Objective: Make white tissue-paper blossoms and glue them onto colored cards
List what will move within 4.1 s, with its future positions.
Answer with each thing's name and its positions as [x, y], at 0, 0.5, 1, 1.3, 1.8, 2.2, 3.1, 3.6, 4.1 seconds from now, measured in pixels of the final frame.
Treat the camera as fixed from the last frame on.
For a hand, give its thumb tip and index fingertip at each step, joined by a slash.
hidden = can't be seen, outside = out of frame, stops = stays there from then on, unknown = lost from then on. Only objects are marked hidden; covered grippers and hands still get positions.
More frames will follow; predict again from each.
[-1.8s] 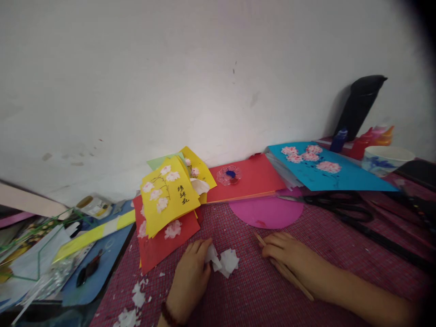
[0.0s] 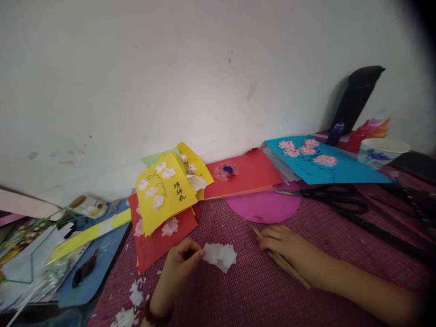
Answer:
thin wooden stick: [281, 260] [280, 260] [281, 259] [281, 258] [280, 258] [281, 259] [297, 271] stops
white tissue paper piece: [211, 253] [210, 249] [210, 248] [218, 256] [221, 255] [218, 255] [225, 256] stops
left hand: [204, 251]/[200, 259] [208, 245]/[209, 245] [208, 244]/[208, 249] [216, 253]/[219, 252] [217, 250]/[219, 251] [216, 244]/[218, 244] [271, 185]/[263, 179] [274, 171]/[269, 172] [265, 176]/[265, 177]

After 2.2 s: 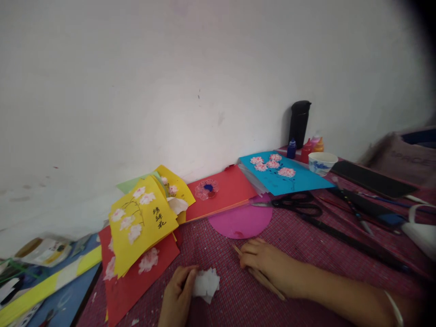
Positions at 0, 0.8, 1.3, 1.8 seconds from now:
thin wooden stick: [260, 275] [273, 285] stops
left hand: [197, 272]/[200, 272] [246, 200]/[239, 195] [248, 186]/[244, 187] [240, 192]/[241, 193]
right hand: [250, 278]/[245, 275] [261, 276]/[260, 280] [265, 280]/[261, 280] [265, 278]/[261, 279]

